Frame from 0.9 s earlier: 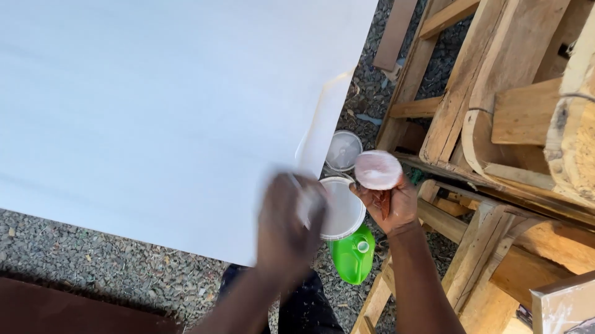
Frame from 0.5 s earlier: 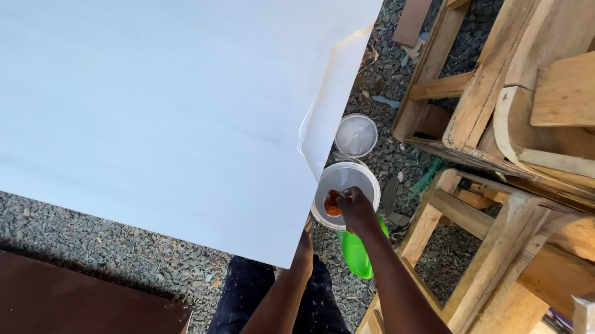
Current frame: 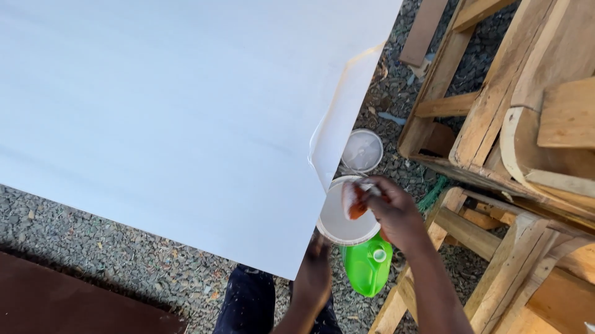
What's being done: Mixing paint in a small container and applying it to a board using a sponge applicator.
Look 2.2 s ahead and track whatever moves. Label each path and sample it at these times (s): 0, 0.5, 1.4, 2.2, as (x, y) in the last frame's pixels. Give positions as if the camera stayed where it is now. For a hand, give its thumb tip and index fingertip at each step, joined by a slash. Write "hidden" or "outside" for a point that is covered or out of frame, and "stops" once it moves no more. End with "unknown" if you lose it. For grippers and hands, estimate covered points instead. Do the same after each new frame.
round orange sponge applicator with white paint: (355, 199) (401, 78) (411, 100) (355, 165)
large white board: (186, 116) (186, 116) (163, 89) (171, 101)
left hand: (338, 244)/(349, 247) (253, 59)/(249, 28) (290, 68)/(261, 25) (286, 104)/(265, 57)
right hand: (367, 201)/(357, 184) (419, 77)/(409, 65) (424, 92)/(393, 103) (362, 145)/(349, 158)

